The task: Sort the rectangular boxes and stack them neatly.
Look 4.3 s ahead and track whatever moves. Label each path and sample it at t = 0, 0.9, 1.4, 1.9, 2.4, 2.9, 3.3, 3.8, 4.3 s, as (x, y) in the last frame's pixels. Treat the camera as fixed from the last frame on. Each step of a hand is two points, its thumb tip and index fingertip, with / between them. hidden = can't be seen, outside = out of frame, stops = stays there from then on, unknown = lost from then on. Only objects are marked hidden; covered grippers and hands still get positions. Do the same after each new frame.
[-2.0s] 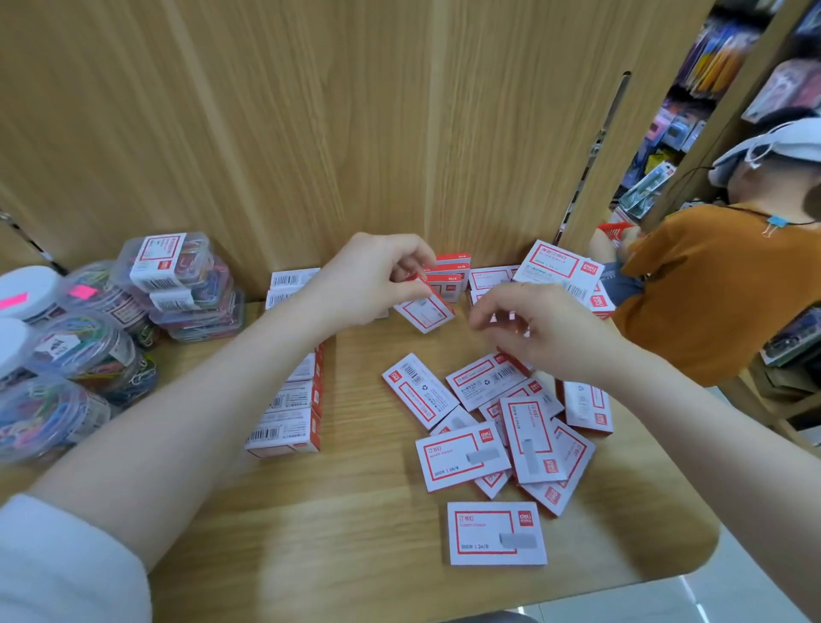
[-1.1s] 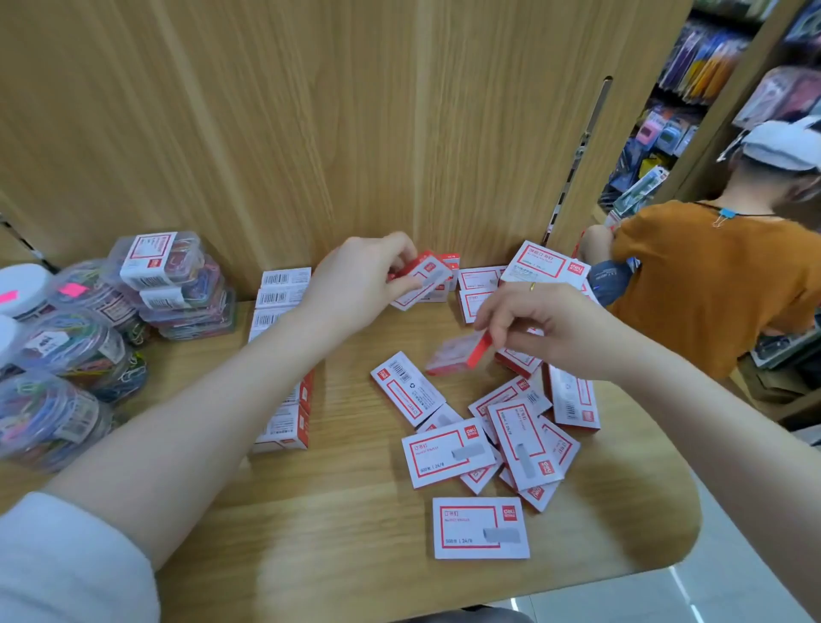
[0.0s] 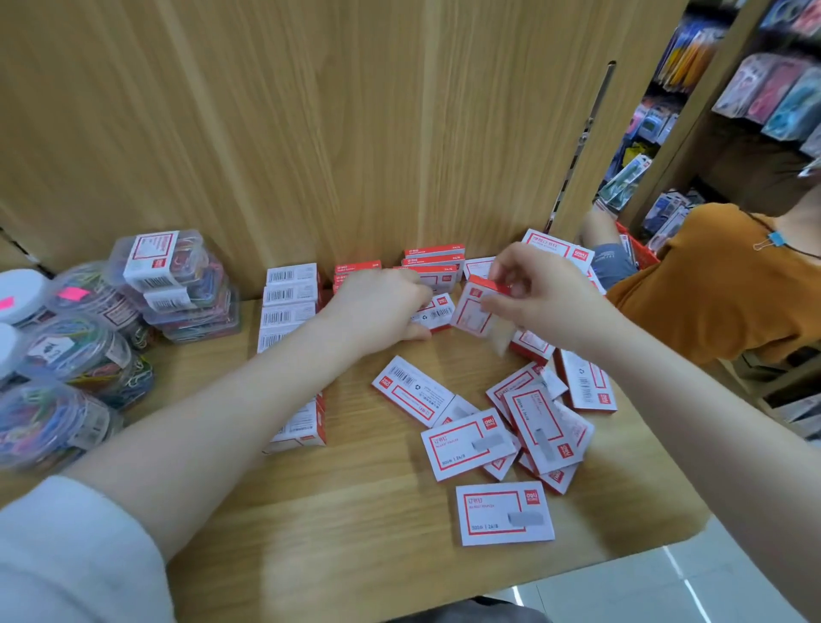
small red and white staple box: (432, 312) (433, 278) (434, 270) stops
small red and white staple box: (478, 307) (431, 298) (441, 290) stops
small red and white staple box: (413, 390) (413, 390) (421, 387) (428, 328) (429, 337) (441, 322) (442, 319) (448, 319) (444, 298)
small red and white staple box: (468, 444) (468, 444) (469, 441) (462, 366) (472, 345) (465, 344) (474, 353) (474, 353) (454, 326)
small red and white staple box: (543, 426) (543, 426) (543, 426) (543, 426) (543, 426) (543, 426) (546, 428) (523, 378) (512, 338)
left hand: (437, 324)/(425, 296) (420, 280)/(409, 285) (412, 393)/(435, 359) (419, 297)/(420, 311) (456, 306)/(447, 274) (466, 340)/(460, 285) (454, 321)/(450, 285) (447, 331)/(458, 301) (460, 331)/(455, 297)
right hand: (480, 294)/(488, 279) (455, 316)/(470, 293) (471, 461)/(445, 405) (469, 368)/(477, 341) (476, 331)/(474, 303) (476, 342)/(497, 306) (526, 463)/(487, 374) (488, 376)/(498, 322) (499, 329)/(511, 282)

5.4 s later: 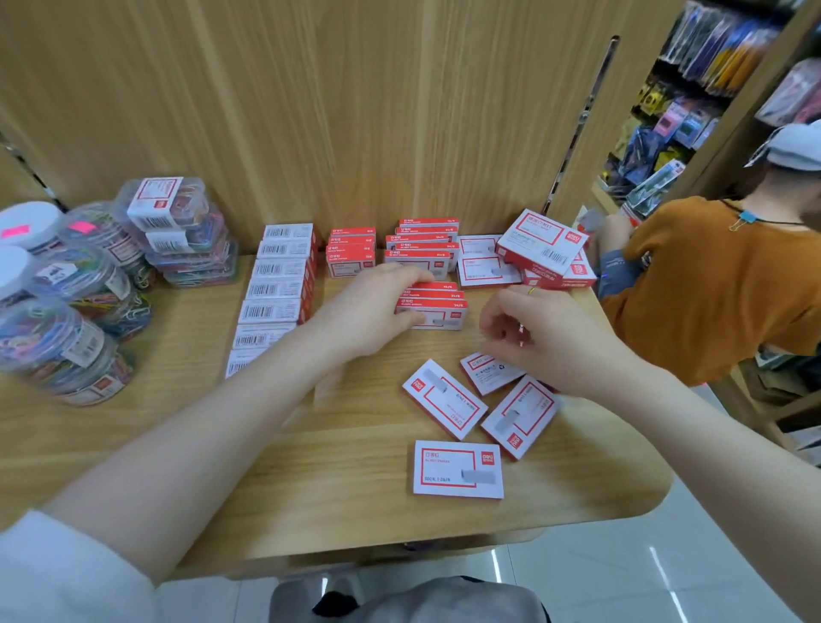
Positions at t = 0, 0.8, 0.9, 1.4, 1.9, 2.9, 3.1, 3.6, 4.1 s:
small red and white staple box: (434, 286) (426, 286) (426, 286) (429, 258) (430, 259) (424, 260) stops
small red and white staple box: (432, 295) (430, 295) (430, 295) (429, 267) (429, 268) (425, 268) stops
small red and white staple box: (432, 315) (433, 314) (433, 314) (430, 283) (432, 286) (428, 281) stops
left hand: (425, 310)/(436, 268) (417, 304)/(399, 230) (420, 318)/(408, 238) (407, 277)/(408, 214) (403, 204)/(411, 224) (441, 286)/(424, 245) (437, 284)/(423, 239) (430, 285)/(382, 222) (441, 365)/(450, 343)
right hand: (482, 342)/(481, 327) (443, 322)/(445, 249) (441, 333)/(448, 240) (436, 294)/(449, 233) (443, 267)/(446, 216) (427, 297)/(442, 240) (427, 293)/(443, 236) (419, 292)/(451, 216) (489, 379)/(466, 330)

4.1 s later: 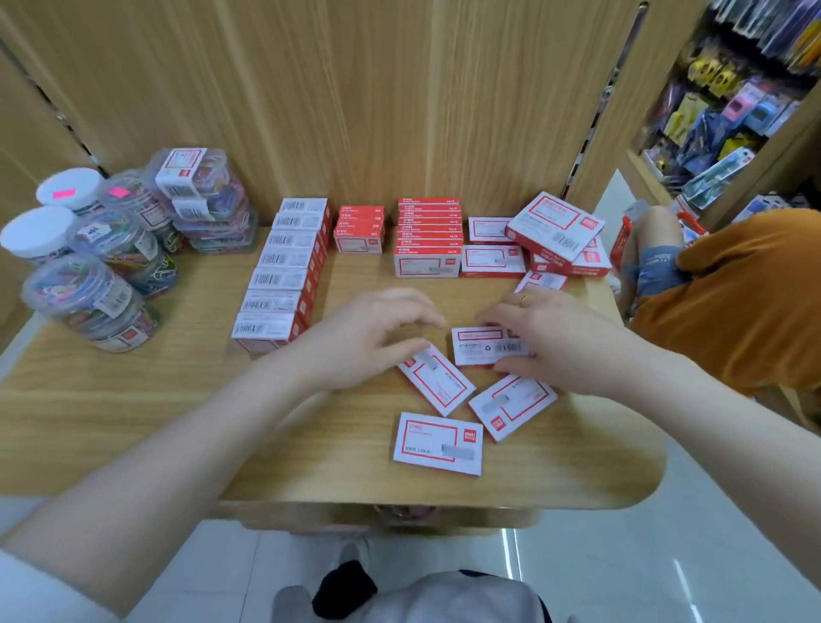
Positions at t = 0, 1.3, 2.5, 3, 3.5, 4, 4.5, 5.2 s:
small red and white staple box: (436, 376) (403, 335) (416, 317) (440, 280) (431, 259) stops
small red and white staple box: (489, 344) (451, 307) (478, 343) (468, 316) (434, 274) stops
small red and white staple box: (512, 401) (512, 401) (512, 401) (512, 401) (512, 401) (512, 401) (513, 408) (465, 337)
small red and white staple box: (439, 443) (439, 443) (439, 443) (439, 443) (439, 443) (439, 443) (439, 440) (418, 301)
left hand: (434, 342)/(446, 322) (387, 351)/(397, 289) (412, 288)/(427, 287) (412, 275)/(408, 210) (427, 276)/(392, 227) (425, 310)/(401, 230) (433, 475)/(439, 394) (403, 319)/(397, 279)
right hand: (483, 360)/(466, 311) (463, 311)/(459, 297) (495, 331)/(465, 306) (484, 314)/(476, 294) (437, 278)/(468, 219) (486, 297)/(469, 261) (497, 433)/(474, 382) (486, 345)/(458, 307)

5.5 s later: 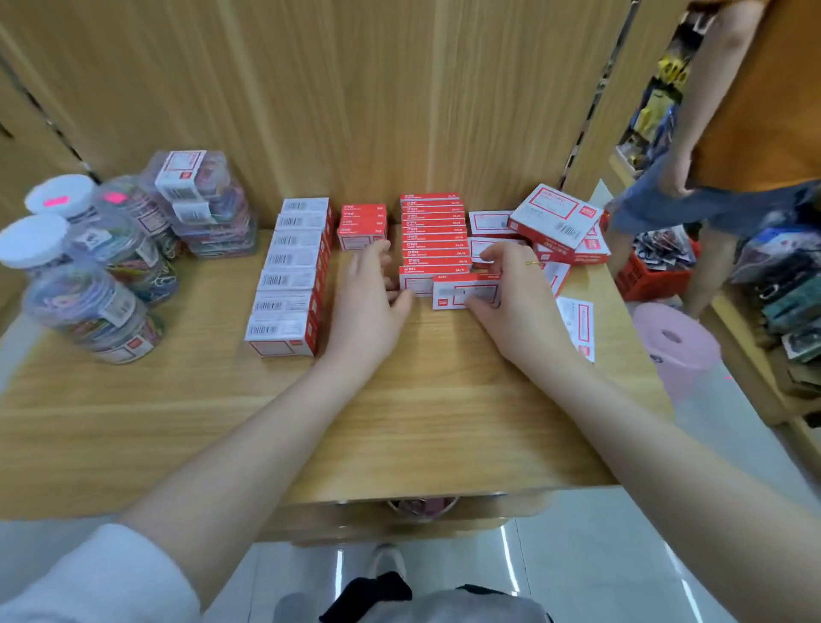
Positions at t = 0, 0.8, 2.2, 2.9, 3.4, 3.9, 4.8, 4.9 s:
small red and white staple box: (466, 292) (459, 268) (438, 281) stops
small red and white staple box: (553, 275) hidden (527, 301) (461, 324) (472, 362) (507, 383) (483, 312) (510, 295)
small red and white staple box: (576, 328) hidden hidden (550, 340) (528, 326) (442, 324) (429, 296) (429, 296)
left hand: (409, 290)/(391, 240) (410, 280)/(403, 268) (446, 305)/(451, 237) (437, 276)/(471, 305) (482, 381)/(510, 325) (430, 331)/(436, 306) (412, 296)/(396, 257) (411, 295)/(397, 260)
right hand: (475, 297)/(481, 258) (484, 257)/(500, 227) (519, 363)/(530, 314) (567, 334)/(543, 319) (543, 340)/(552, 325) (499, 402)/(477, 327) (490, 319)/(497, 303) (511, 294)/(521, 279)

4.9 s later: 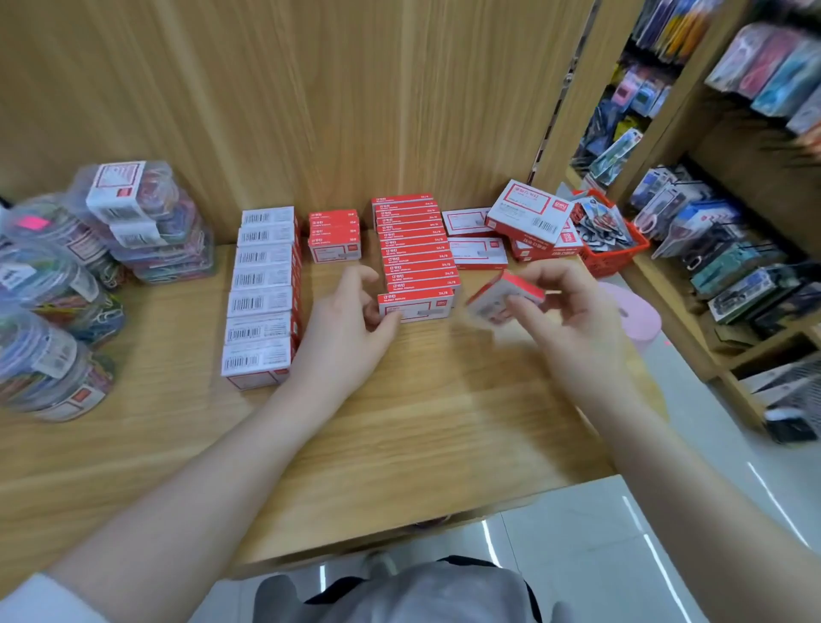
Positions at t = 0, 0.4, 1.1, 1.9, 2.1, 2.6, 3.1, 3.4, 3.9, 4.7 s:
small red and white staple box: (504, 298) (494, 338) (428, 313) (435, 308) stops
small red and white staple box: (417, 306) (419, 303) (424, 295) (435, 295) stops
small red and white staple box: (467, 221) (467, 221) (467, 221) (467, 221) (467, 221) (480, 225) (504, 329) (482, 360) (462, 356) (428, 314)
small red and white staple box: (478, 252) (478, 252) (478, 252) (478, 252) (478, 252) (492, 260) (520, 371) (485, 403) (417, 404) (431, 331)
left hand: (398, 306)/(378, 270) (396, 304)/(383, 271) (404, 308)/(378, 250) (450, 226)/(437, 172) (484, 230)/(483, 192) (507, 279)/(493, 229) (497, 418)/(503, 352) (474, 425)/(459, 397) (409, 422)/(429, 376) (461, 336)/(382, 251)
right hand: (504, 297)/(516, 282) (494, 332)/(502, 309) (417, 334)/(458, 248) (506, 232)/(528, 198) (511, 242)/(525, 199) (535, 234)/(526, 196) (528, 296)/(513, 300) (508, 362)/(488, 334) (488, 371)/(475, 330) (442, 345)/(482, 263)

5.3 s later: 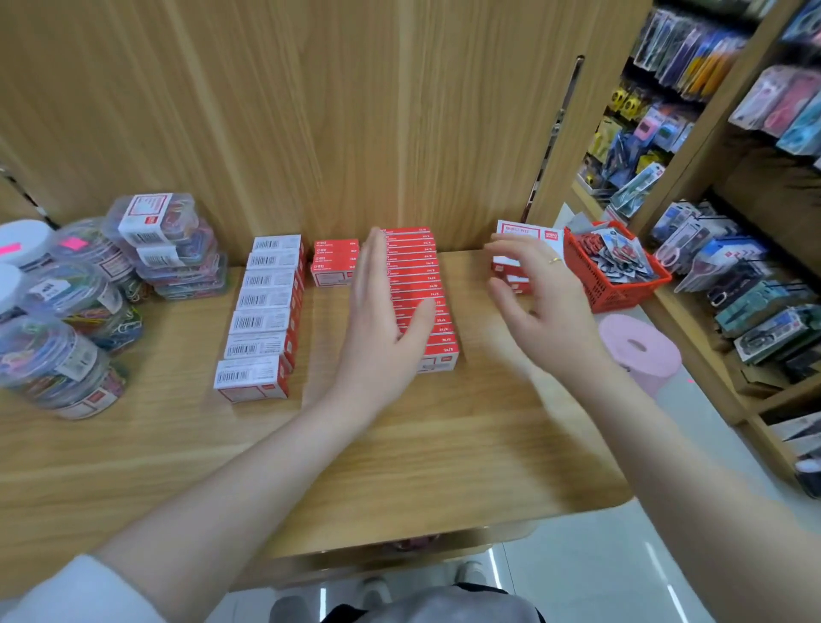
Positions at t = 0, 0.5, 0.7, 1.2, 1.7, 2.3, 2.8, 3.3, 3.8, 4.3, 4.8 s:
large red and white staple box: (530, 240) (525, 246) (522, 233) (465, 202) (460, 208) (457, 204) (472, 186) (472, 204) (492, 217) (482, 213) (494, 206)
large red and white staple box: (511, 271) (511, 271) (511, 271) (542, 252) (564, 231) (512, 252) (498, 218) (491, 232) (499, 244) (495, 221) (498, 215)
large red and white staple box: (516, 286) (516, 286) (516, 286) (516, 286) (516, 286) (516, 286) (516, 286) (542, 269) (553, 265) (504, 249) (499, 243)
left hand: (426, 289)/(376, 227) (508, 261)/(518, 212) (508, 220)/(507, 208) (441, 175)/(447, 180) (436, 173)/(445, 177) (430, 179)/(430, 179) (459, 175)/(465, 175) (501, 231)/(493, 195) (494, 254)/(493, 210) (467, 236)/(476, 189) (488, 250)/(495, 229)
right hand: (489, 274)/(484, 244) (527, 251)/(532, 240) (562, 190)/(533, 222) (540, 248)/(536, 258) (584, 204)/(577, 215) (525, 228)/(521, 199) (481, 233)/(506, 217) (531, 288)/(536, 248) (561, 272)/(564, 241) (507, 251)/(499, 210) (490, 262)/(510, 222)

